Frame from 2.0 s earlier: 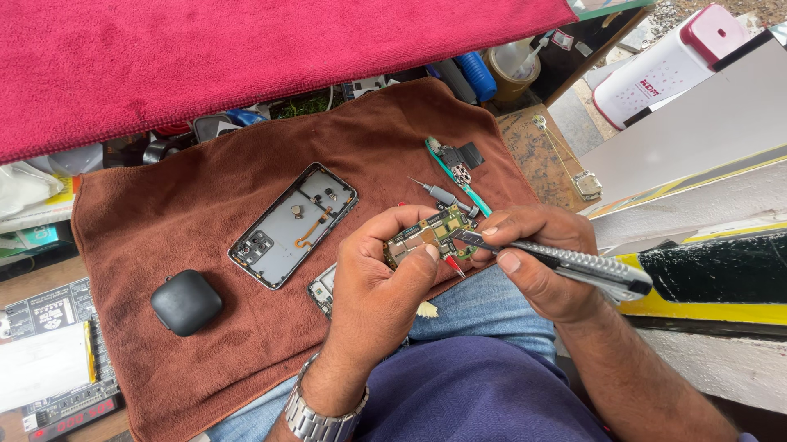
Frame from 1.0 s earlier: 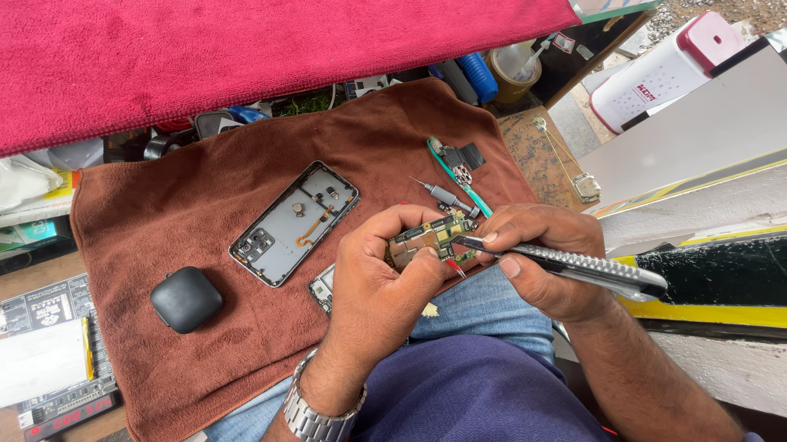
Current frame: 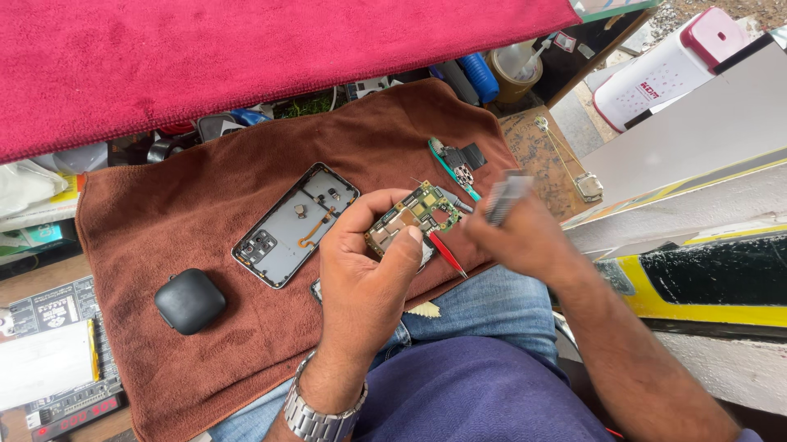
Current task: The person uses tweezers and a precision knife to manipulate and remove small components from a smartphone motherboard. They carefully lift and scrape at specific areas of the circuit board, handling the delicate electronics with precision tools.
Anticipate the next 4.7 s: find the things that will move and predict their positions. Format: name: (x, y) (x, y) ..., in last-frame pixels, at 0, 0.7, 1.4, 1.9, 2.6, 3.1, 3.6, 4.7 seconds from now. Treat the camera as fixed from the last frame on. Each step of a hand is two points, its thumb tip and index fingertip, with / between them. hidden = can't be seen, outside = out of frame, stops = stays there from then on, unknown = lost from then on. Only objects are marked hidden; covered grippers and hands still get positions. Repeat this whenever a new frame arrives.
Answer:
green smartphone motherboard: (412, 221) (415, 220) (431, 245) (436, 254) (441, 257) (441, 254) stops
silver utility knife: (502, 200) (438, 206) stops
red tweezers: (443, 249) (443, 247) (590, 263) (591, 262) (578, 228) (582, 243) (575, 245) (574, 241)
left hand: (416, 230)/(420, 206) (416, 230)/(418, 205) (436, 255)/(440, 229) (442, 264)/(449, 241) (446, 269)/(453, 248) (446, 262)/(449, 240) (441, 256)/(448, 235) (446, 257)/(451, 234)
right hand: (469, 220)/(483, 236) (455, 265)/(461, 246) (516, 269)/(529, 249) (503, 266)/(511, 248) (505, 254)/(511, 241) (503, 268)/(510, 250) (501, 263)/(512, 241) (505, 267)/(510, 248)

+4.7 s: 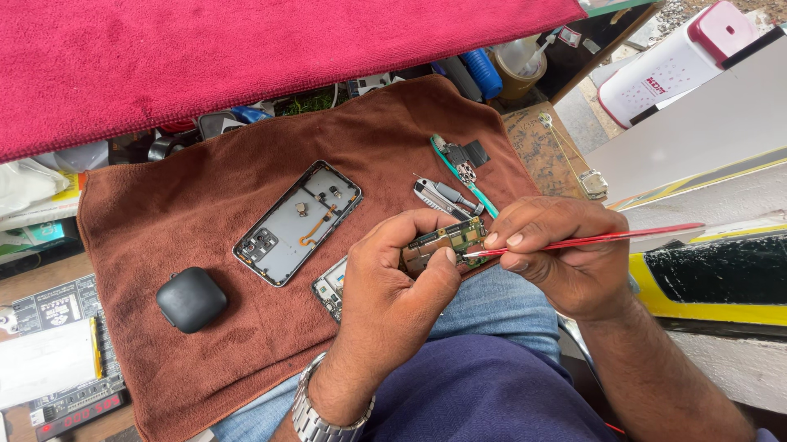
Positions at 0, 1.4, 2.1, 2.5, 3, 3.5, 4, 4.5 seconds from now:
green smartphone motherboard: (445, 246) (425, 213) (424, 217) (426, 218) (418, 222) (411, 226) (419, 228) (424, 233)
red tweezers: (585, 241) (583, 214) (569, 190) (578, 194) (570, 195) (586, 213) (590, 283) (571, 320)
left hand: (450, 255)/(455, 231) (433, 233)/(404, 198) (432, 237)/(391, 184) (431, 238)/(396, 185) (424, 232)/(412, 194) (427, 237)/(419, 203) (428, 236)/(419, 202) (436, 238)/(416, 207)
right hand: (510, 265)/(515, 246) (534, 220)/(537, 207) (534, 194)/(504, 188) (549, 197)/(507, 193) (508, 215)/(523, 200) (570, 191)/(530, 196) (533, 267)/(535, 250) (497, 283)/(521, 273)

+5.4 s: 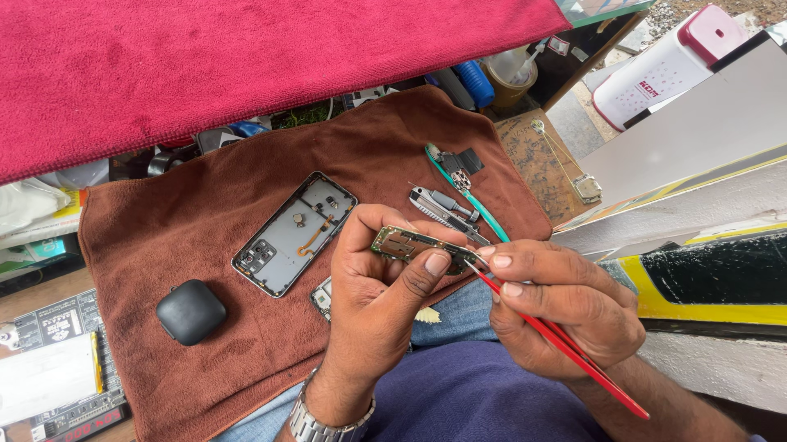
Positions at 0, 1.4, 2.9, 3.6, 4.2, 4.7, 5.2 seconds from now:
green smartphone motherboard: (422, 248) (425, 252) (387, 231) (435, 252) stops
silver utility knife: (445, 215) (445, 215) (443, 214) (598, 312) (588, 322) (587, 322) (591, 314)
red tweezers: (558, 339) (561, 335) (398, 207) stops
left hand: (435, 253)/(413, 232) (437, 257)/(413, 241) (390, 241)/(397, 207) (445, 273)/(450, 234) (447, 273)/(455, 233) (447, 274)/(455, 235) (449, 274)/(456, 242)
right hand: (490, 284)/(510, 286) (491, 288)/(506, 290) (460, 239)/(463, 216) (534, 291)/(555, 263) (517, 294)/(542, 268) (519, 292)/(543, 270) (522, 287)/(545, 265)

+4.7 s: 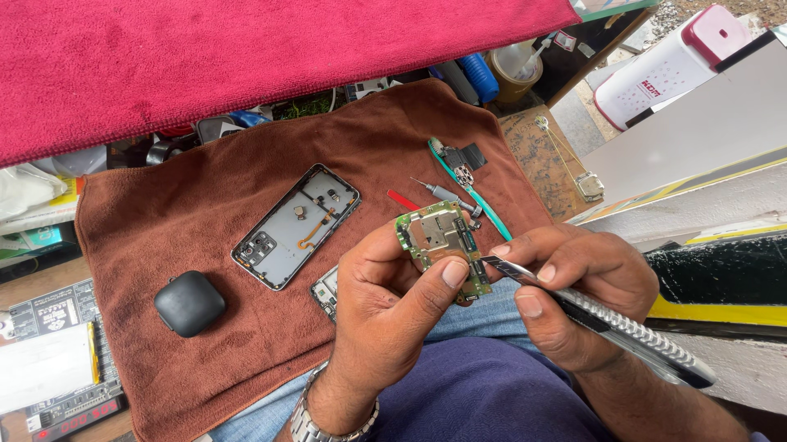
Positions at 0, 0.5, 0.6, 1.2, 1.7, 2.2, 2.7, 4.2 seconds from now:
green smartphone motherboard: (443, 249) (444, 250) (445, 250) (446, 248) (444, 248) (448, 247) (423, 231) (417, 250)
silver utility knife: (596, 319) (601, 311) (601, 309) (599, 284) (597, 294) (593, 281) (580, 327) (578, 313)
left hand: (455, 269)/(463, 230) (457, 269)/(463, 237) (458, 269)/(463, 242) (461, 267)/(465, 242) (458, 266)/(464, 239) (460, 264)/(466, 240) (433, 240)/(422, 215) (426, 242)/(395, 234)
right hand: (526, 288)/(551, 266) (529, 283)/(553, 262) (530, 281)/(552, 262) (536, 274)/(547, 259) (536, 280)/(554, 258) (538, 270)/(549, 255) (517, 297)/(544, 272) (516, 283)/(537, 261)

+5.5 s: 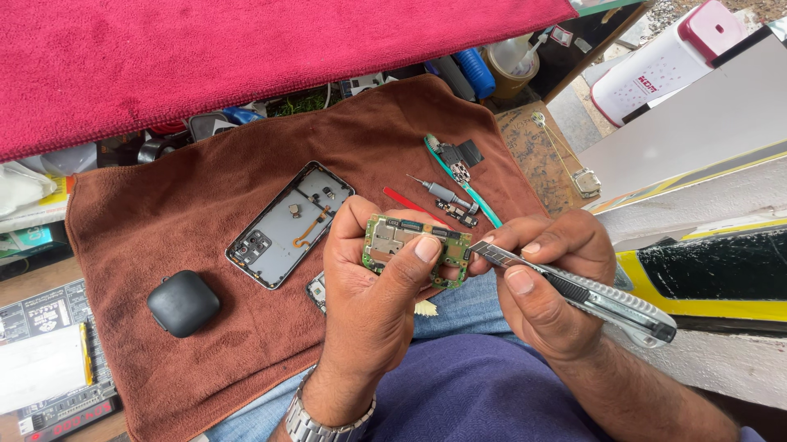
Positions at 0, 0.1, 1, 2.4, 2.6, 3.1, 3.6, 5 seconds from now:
green smartphone motherboard: (417, 249) (417, 249) (427, 240) (439, 245) (440, 246) (447, 247) (355, 222) (406, 224)
silver utility knife: (573, 291) (573, 290) (580, 284) (567, 283) (569, 283) (575, 265) (454, 198) (444, 205)
red tweezers: (414, 209) (414, 209) (414, 209) (414, 209) (414, 209) (414, 209) (414, 209) (512, 188)
left hand: (424, 240)/(397, 233) (424, 239)/(397, 233) (437, 255)/(443, 226) (455, 260)/(458, 231) (455, 261)/(461, 233) (460, 263)/(466, 233) (364, 227)/(359, 205) (397, 238)/(418, 205)
right hand: (519, 272)/(531, 254) (518, 271)/(530, 253) (523, 260)/(543, 239) (507, 257)/(534, 234) (508, 259)/(532, 234) (527, 251)/(534, 230) (454, 228)/(467, 205) (482, 217)/(485, 190)

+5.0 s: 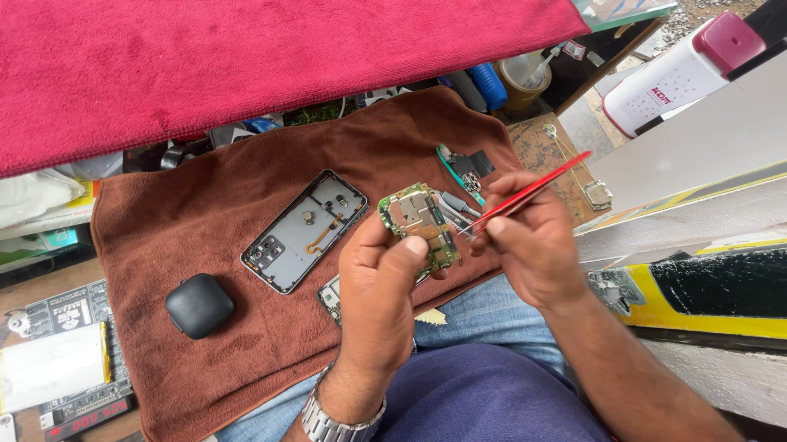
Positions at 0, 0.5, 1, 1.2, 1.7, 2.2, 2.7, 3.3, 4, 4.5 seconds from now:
green smartphone motherboard: (421, 227) (433, 227) (428, 232) (431, 243) (439, 235) (430, 232) (446, 236) (442, 234) (441, 235) (435, 232)
red tweezers: (525, 194) (599, 233) (604, 220) (588, 212) (581, 208) (592, 250) (581, 226) (583, 212) (569, 214) (561, 230)
left hand: (412, 240)/(433, 209) (444, 242)/(449, 214) (438, 245)/(440, 221) (439, 253)/(447, 237) (450, 250)/(460, 239) (441, 246)/(454, 231) (451, 248)/(459, 223) (455, 249)/(465, 234) (452, 249)/(464, 229) (445, 243)/(458, 228)
right hand: (494, 221)/(498, 196) (522, 249)/(531, 224) (514, 246)/(515, 231) (505, 245)/(502, 234) (516, 243)/(509, 224) (512, 263)/(520, 241) (508, 251)/(511, 230) (524, 240)/(529, 217) (527, 243)/(522, 220) (511, 256)/(512, 239)

